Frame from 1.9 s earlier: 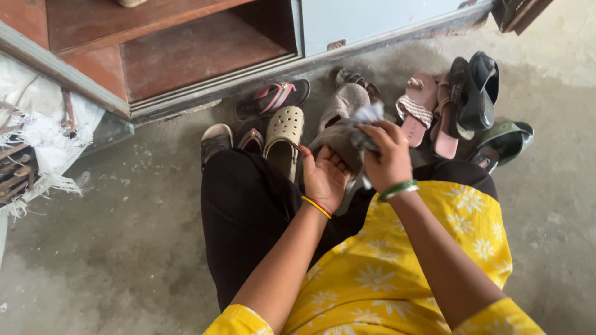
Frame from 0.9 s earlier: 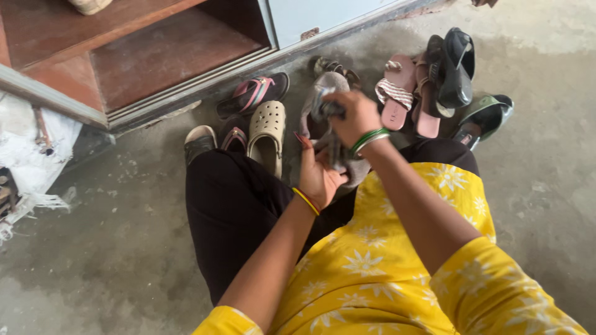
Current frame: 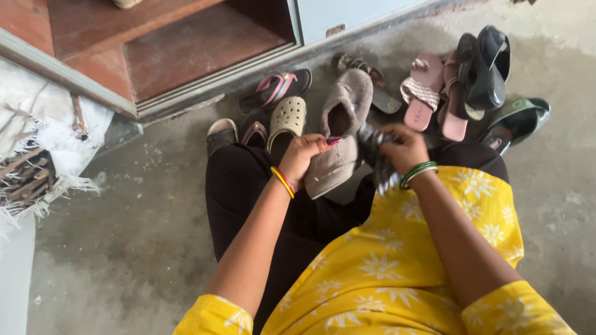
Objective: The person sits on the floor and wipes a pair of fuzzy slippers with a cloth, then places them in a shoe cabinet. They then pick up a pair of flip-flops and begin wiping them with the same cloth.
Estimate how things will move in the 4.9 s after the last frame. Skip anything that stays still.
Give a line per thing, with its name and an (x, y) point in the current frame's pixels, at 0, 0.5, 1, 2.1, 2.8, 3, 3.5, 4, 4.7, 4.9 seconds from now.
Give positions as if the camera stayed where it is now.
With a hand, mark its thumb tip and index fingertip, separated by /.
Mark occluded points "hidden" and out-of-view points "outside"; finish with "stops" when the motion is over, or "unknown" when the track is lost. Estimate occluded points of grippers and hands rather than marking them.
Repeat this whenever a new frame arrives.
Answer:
grey fuzzy slipper: (332, 167) (331, 170) (330, 173) (349, 138) (342, 146) (344, 144) (349, 144) (349, 146) (356, 131) (345, 139)
blue-grey checkered cloth: (377, 154) (373, 168) (359, 152) (407, 110) (368, 108) (349, 127) (395, 123) (381, 119) (326, 136) (352, 136)
left hand: (326, 143)/(329, 149) (312, 153)/(314, 160) (315, 163)/(315, 171) (325, 171)/(326, 170) (326, 173)/(326, 170) (327, 173)/(325, 169) (325, 175)/(325, 171) (325, 178)/(327, 173) (329, 183)/(329, 176) (329, 172)/(329, 171)
right hand: (377, 152)/(375, 137) (373, 168)/(365, 155) (368, 167)/(356, 150) (401, 124)/(409, 105) (372, 120)/(368, 103) (345, 146)/(330, 134) (396, 118)/(396, 108) (372, 140)/(364, 130) (334, 150)/(321, 139) (354, 160)/(338, 152)

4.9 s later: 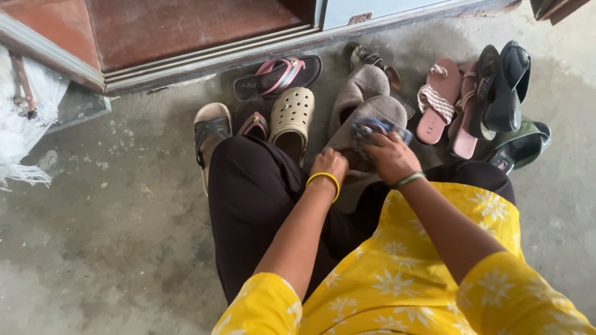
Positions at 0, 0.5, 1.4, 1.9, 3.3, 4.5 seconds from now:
grey fuzzy slipper: (361, 132) (362, 141) (361, 139) (363, 137) (368, 136) (366, 145)
blue-grey checkered cloth: (377, 133) (382, 105) (416, 132) (383, 163) hidden (397, 159)
left hand: (339, 166)/(338, 164) (341, 172)/(341, 167) (334, 167)/(335, 166) (331, 166)/(335, 164) (342, 173)/(339, 163) (333, 161)/(334, 150)
right hand: (375, 159)/(358, 148) (385, 123)/(375, 109) (427, 124)/(418, 116) (385, 173)/(389, 154) unknown

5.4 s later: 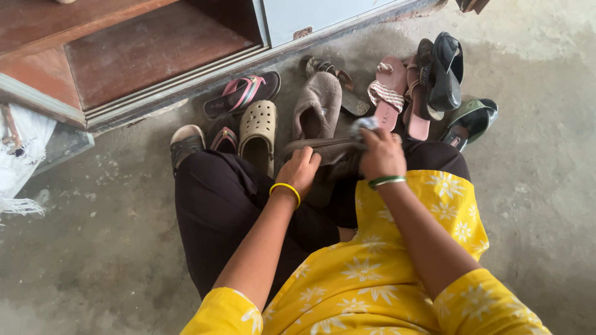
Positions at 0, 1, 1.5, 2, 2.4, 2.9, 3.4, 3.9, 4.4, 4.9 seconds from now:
grey fuzzy slipper: (328, 155) (324, 158) (322, 134) (298, 130) (301, 131) (302, 131) (304, 128) (323, 136) (329, 151) (323, 158)
blue-grey checkered cloth: (364, 131) (355, 134) (334, 137) (364, 146) (360, 150) (357, 149) (351, 139) (346, 130) (337, 132) (364, 127)
left hand: (307, 170)/(314, 162) (298, 155)/(293, 148) (291, 154)/(286, 148) (271, 154)/(266, 149) (282, 154)/(269, 149) (305, 156)/(297, 148) (298, 143)/(302, 142) (309, 130)/(318, 139) (322, 150)/(321, 148) (313, 160)/(311, 160)
right hand: (369, 151)/(359, 132) (361, 160)/(348, 139) (347, 164)/(326, 150) (373, 151)/(370, 128) (367, 155)/(367, 132) (367, 157)/(361, 136) (351, 148)/(353, 131) (360, 153)/(347, 133) (352, 160)/(336, 138) (367, 157)/(358, 134)

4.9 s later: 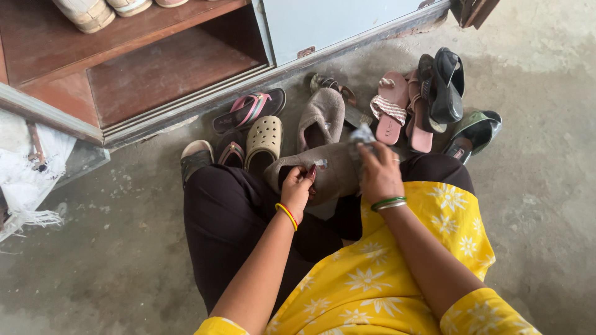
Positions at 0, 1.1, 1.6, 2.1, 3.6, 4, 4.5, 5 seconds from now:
grey fuzzy slipper: (324, 171) (318, 162) (310, 159) (316, 159) (301, 180) (312, 182) (309, 180) (320, 172)
blue-grey checkered cloth: (362, 141) (358, 139) (348, 139) (370, 139) (281, 158) (347, 158) (355, 160) (358, 143)
left hand: (314, 173)/(312, 173) (300, 163)/(301, 166) (292, 161)/(296, 161) (297, 164)/(299, 163) (322, 193)/(313, 193) (316, 193)/(309, 182) (310, 187)/(303, 184) (315, 174)/(309, 172)
right hand: (366, 170)/(356, 148) (360, 172)/(346, 150) (352, 175)/(337, 156) (367, 162)/(359, 144) (307, 168)/(287, 164) (356, 171)/(342, 154) (355, 175)/(345, 157) (364, 166)/(350, 148)

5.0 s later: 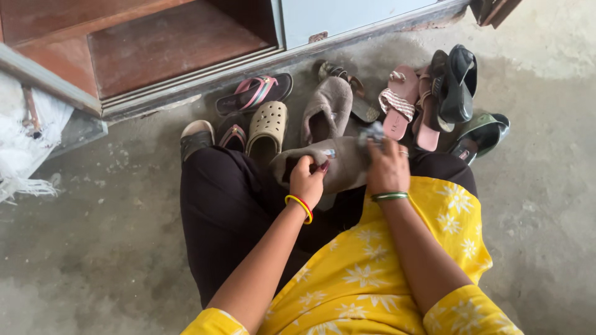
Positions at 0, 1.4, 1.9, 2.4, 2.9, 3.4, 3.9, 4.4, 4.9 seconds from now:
grey fuzzy slipper: (331, 164) (322, 144) (320, 144) (332, 152) (347, 167) (350, 169) (342, 169) (326, 131) (298, 111)
blue-grey checkered cloth: (373, 137) (352, 139) (349, 138) (373, 127) (373, 135) (392, 131) (386, 141) (395, 149) (399, 161)
left hand: (325, 165)/(320, 162) (304, 158)/(308, 157) (306, 161)/(308, 157) (321, 159)/(321, 160) (342, 175)/(342, 167) (345, 166)/(341, 161) (343, 168)/(338, 162) (312, 138)/(313, 139) (282, 135)/(288, 131)
right hand: (377, 162)/(365, 142) (364, 161)/(362, 140) (349, 158)/(354, 144) (367, 155)/(369, 138) (378, 159)/(371, 140) (393, 151)/(384, 129) (395, 159)/(383, 143) (368, 161)/(379, 142) (317, 160)/(326, 142)

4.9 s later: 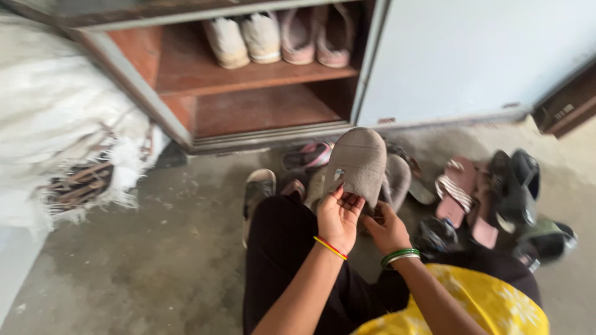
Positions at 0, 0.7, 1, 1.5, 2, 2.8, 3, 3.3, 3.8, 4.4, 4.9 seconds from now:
grey fuzzy slipper: (356, 171) (207, 130) (183, 108) (179, 83) (180, 68) (164, 56) (164, 56) (164, 56) (164, 56) (164, 56) hidden
grey fuzzy slipper: (397, 179) (397, 179) (397, 179) (397, 179) (397, 179) (397, 179) (397, 179) (381, 182) (359, 160) (172, 102) (159, 61)
left hand: (337, 189)/(342, 186) (244, 202)/(223, 162) (206, 154)/(204, 137) (198, 120)/(197, 102) (199, 96)/(188, 83) (349, 217)/(347, 182) (347, 228)/(350, 201) (350, 231)/(358, 208) (351, 208)/(361, 183) (234, 164)/(224, 146) (194, 97)/(185, 79)
right hand: (363, 216)/(372, 202) (251, 148)/(252, 144) (229, 123)/(231, 114) (280, 127)/(272, 86) (284, 125)/(274, 86) (357, 226)/(367, 204) (360, 236)/(377, 207) (368, 230)/(377, 213) (361, 206)/(368, 193) (260, 170)/(248, 131) (272, 110)/(263, 80)

